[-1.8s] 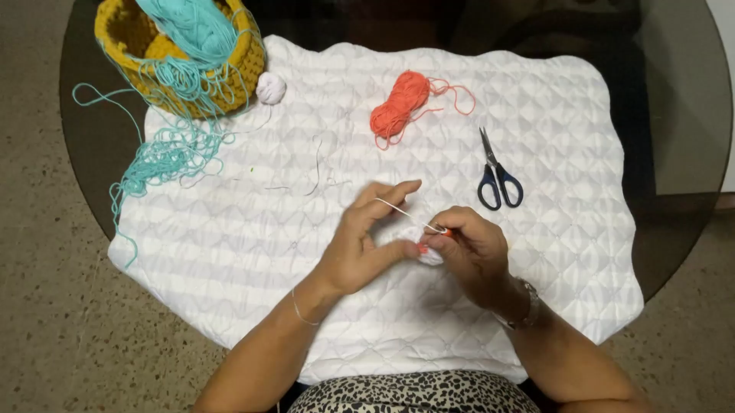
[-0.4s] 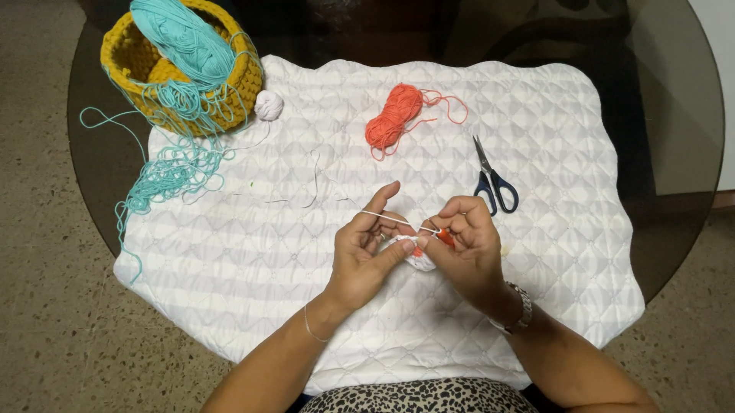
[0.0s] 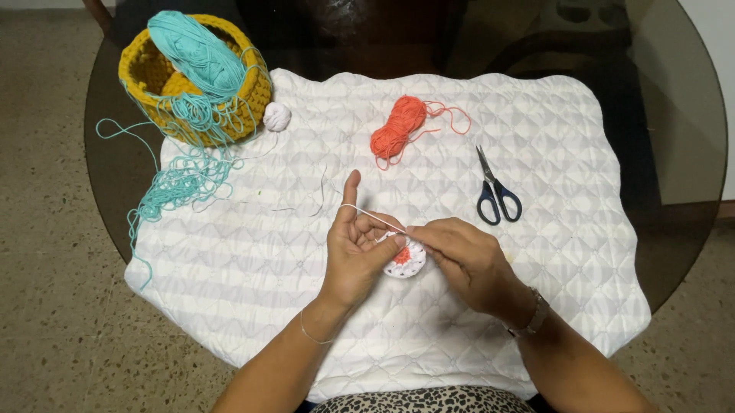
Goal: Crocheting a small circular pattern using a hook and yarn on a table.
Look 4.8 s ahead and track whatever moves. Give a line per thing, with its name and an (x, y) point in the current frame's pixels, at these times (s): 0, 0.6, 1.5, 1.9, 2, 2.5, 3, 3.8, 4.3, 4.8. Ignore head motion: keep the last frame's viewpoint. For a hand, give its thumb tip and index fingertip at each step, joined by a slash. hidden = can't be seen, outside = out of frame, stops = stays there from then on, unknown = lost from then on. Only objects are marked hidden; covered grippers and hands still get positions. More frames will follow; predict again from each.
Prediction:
white and coral crochet circle: (403, 256) (407, 253) (410, 253) (409, 250) (409, 247) (408, 246) (408, 245) (418, 262) stops
orange-handled crochet hook: (451, 242) (458, 239) (460, 243) (459, 242) (459, 242) (449, 241) (434, 238) (444, 242) (439, 242) (435, 247)
left hand: (404, 240)/(355, 178) (403, 238)/(375, 187) (407, 240)/(383, 196) (408, 239)/(383, 197) (407, 238)/(383, 196) (405, 233)/(407, 209) (406, 230)/(385, 188) (411, 245)/(408, 214) (409, 243)/(405, 208) (406, 242)/(402, 204)
right hand: (425, 242)/(405, 231) (446, 238)/(416, 235) (445, 243)/(416, 234) (442, 242)/(413, 233) (442, 240)/(413, 232) (434, 235)/(408, 232) (425, 244)/(418, 219) (419, 238)/(421, 248) stops

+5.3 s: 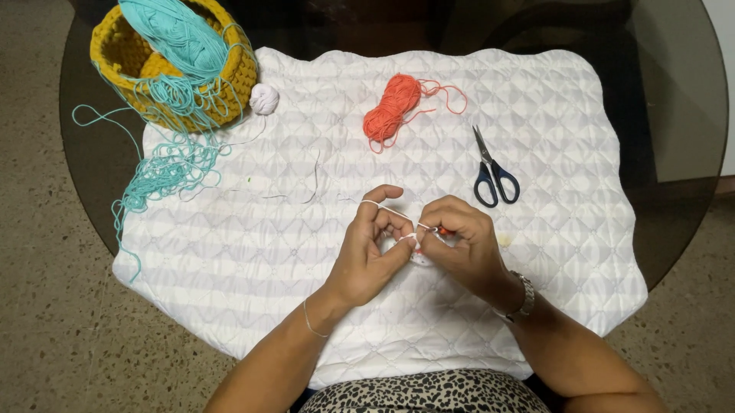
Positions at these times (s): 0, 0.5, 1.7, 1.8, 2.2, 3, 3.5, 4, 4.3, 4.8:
white and coral crochet circle: (418, 251) (418, 252) (404, 236) (404, 234) (405, 214) (407, 236) (405, 238) (393, 226) (390, 228) (385, 246)
left hand: (412, 240)/(402, 194) (408, 243)/(410, 202) (397, 225)/(371, 183) (397, 226)/(372, 186) (396, 224)/(390, 199) (400, 218)/(333, 158) (398, 222)/(337, 163) (389, 215)/(342, 161) (386, 220)/(377, 162) (387, 230)/(392, 168)
right hand: (420, 234)/(418, 240) (415, 232)/(413, 233) (439, 227)/(403, 218) (437, 227)/(402, 219) (425, 226)/(393, 216) (413, 226)/(402, 218) (414, 227)/(403, 219) (428, 217)/(398, 209) (434, 220)/(396, 212) (431, 227)/(396, 219)

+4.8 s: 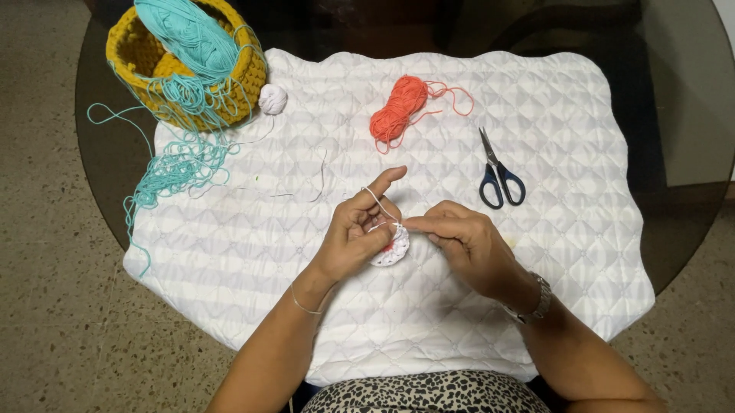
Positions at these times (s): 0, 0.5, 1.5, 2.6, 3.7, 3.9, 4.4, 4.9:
white and coral crochet circle: (389, 245) (394, 245) (383, 247) (383, 251) (379, 254) (381, 257) (382, 262) (385, 263)
orange-handled crochet hook: (448, 226) (450, 229) (450, 228) (451, 226) (428, 235) (448, 227) (458, 227) (458, 230)
left hand: (392, 230)/(397, 169) (398, 225)/(364, 151) (403, 242)/(395, 175) (404, 244)/(406, 183) (401, 244)/(397, 172) (402, 248)/(402, 178) (401, 257)/(413, 197) (406, 257)/(421, 204)
right hand: (435, 228)/(401, 220) (439, 225)/(403, 217) (437, 224)/(407, 223) (433, 228)/(405, 236) (422, 234)/(409, 230) (433, 225)/(409, 233) (441, 231)/(412, 248) (445, 227)/(418, 249)

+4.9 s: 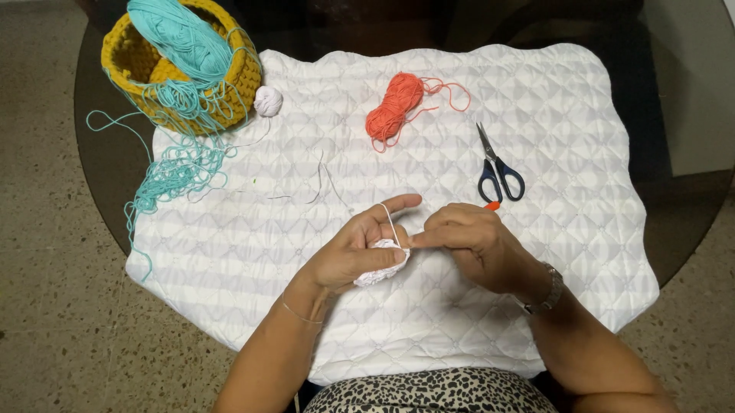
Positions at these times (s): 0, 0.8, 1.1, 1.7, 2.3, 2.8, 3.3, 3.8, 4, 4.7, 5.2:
white and coral crochet circle: (382, 263) (380, 267) (384, 268) (385, 269) (385, 270) (384, 266) (387, 266) (405, 241) (404, 243) (391, 246) (386, 250)
orange-handled crochet hook: (454, 228) (454, 233) (457, 233) (455, 234) (451, 234) (461, 233) (457, 237) (425, 236) (421, 234) (421, 249) (445, 218)
left hand: (403, 257)/(417, 203) (398, 268)/(428, 217) (392, 267)/(421, 210) (393, 268)/(423, 215) (398, 271)/(429, 218) (401, 267)/(424, 215) (409, 265)/(433, 218) (408, 238)/(407, 189) (407, 232)/(397, 178) (404, 227)/(368, 163) (402, 233)/(383, 171)
right hand: (441, 226)/(415, 248) (442, 235)/(417, 265) (439, 239)/(416, 262) (435, 242)/(416, 263) (438, 241)/(413, 264) (441, 241)/(413, 257) (444, 236)/(415, 263) (424, 234)/(410, 221) (420, 232)/(407, 221) (411, 233)/(408, 220) (429, 217)/(419, 222)

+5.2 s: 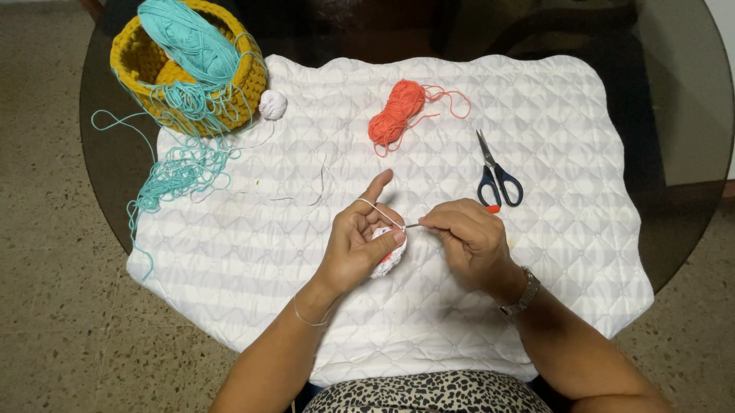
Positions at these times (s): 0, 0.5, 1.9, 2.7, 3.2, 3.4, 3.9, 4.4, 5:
white and coral crochet circle: (387, 252) (395, 246) (374, 229) (386, 232) (393, 238) (395, 239) (431, 275) (421, 279) (411, 275)
orange-handled crochet hook: (450, 218) (430, 229) (432, 268) stops
dark blue scissors: (493, 171) (493, 171) (503, 164) (435, 215) (491, 189) (498, 188) stops
left hand: (403, 235)/(386, 175) (411, 233)/(414, 225) (373, 200)/(373, 201) (391, 209)/(393, 213) (396, 213)/(397, 218) (399, 212)/(400, 214) (308, 211)/(302, 185) (369, 20)/(369, 26) (328, 102)/(337, 80)
right hand: (430, 220)/(421, 225) (423, 233)/(417, 221) (516, 188)/(514, 141) (466, 217)/(407, 210) (491, 217)/(497, 203) (430, 244)/(424, 200) (432, 259)/(423, 268) (427, 261)/(426, 270) (415, 259)/(416, 268)

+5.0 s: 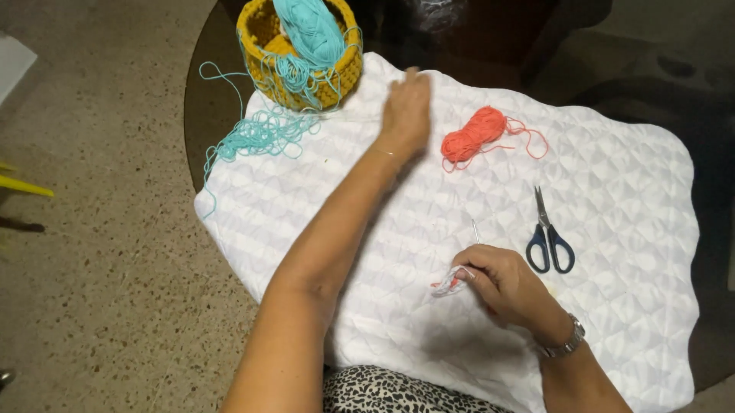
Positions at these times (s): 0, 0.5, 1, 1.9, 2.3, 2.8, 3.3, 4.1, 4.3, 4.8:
white and coral crochet circle: (449, 283) (437, 287) (460, 267) (469, 259) (475, 258) (470, 257) (469, 245) (492, 232) (487, 234) (485, 241)
left hand: (409, 106)/(424, 89) (434, 97)/(456, 75) (470, 148)/(495, 137) (471, 218)/(470, 232) (469, 216)/(468, 232) (466, 216)/(462, 230) (470, 222)/(466, 224) (492, 257)/(491, 255) (470, 234)/(476, 201) (476, 233)/(469, 237)
right hand: (458, 269)/(455, 278) (444, 275)/(439, 282) (476, 255)/(476, 251) (470, 236)/(465, 237) (468, 240)/(464, 240) (463, 242)/(458, 240) (482, 230)/(482, 224) (490, 236)/(503, 216) (489, 236)/(501, 215) (487, 237)/(481, 219)

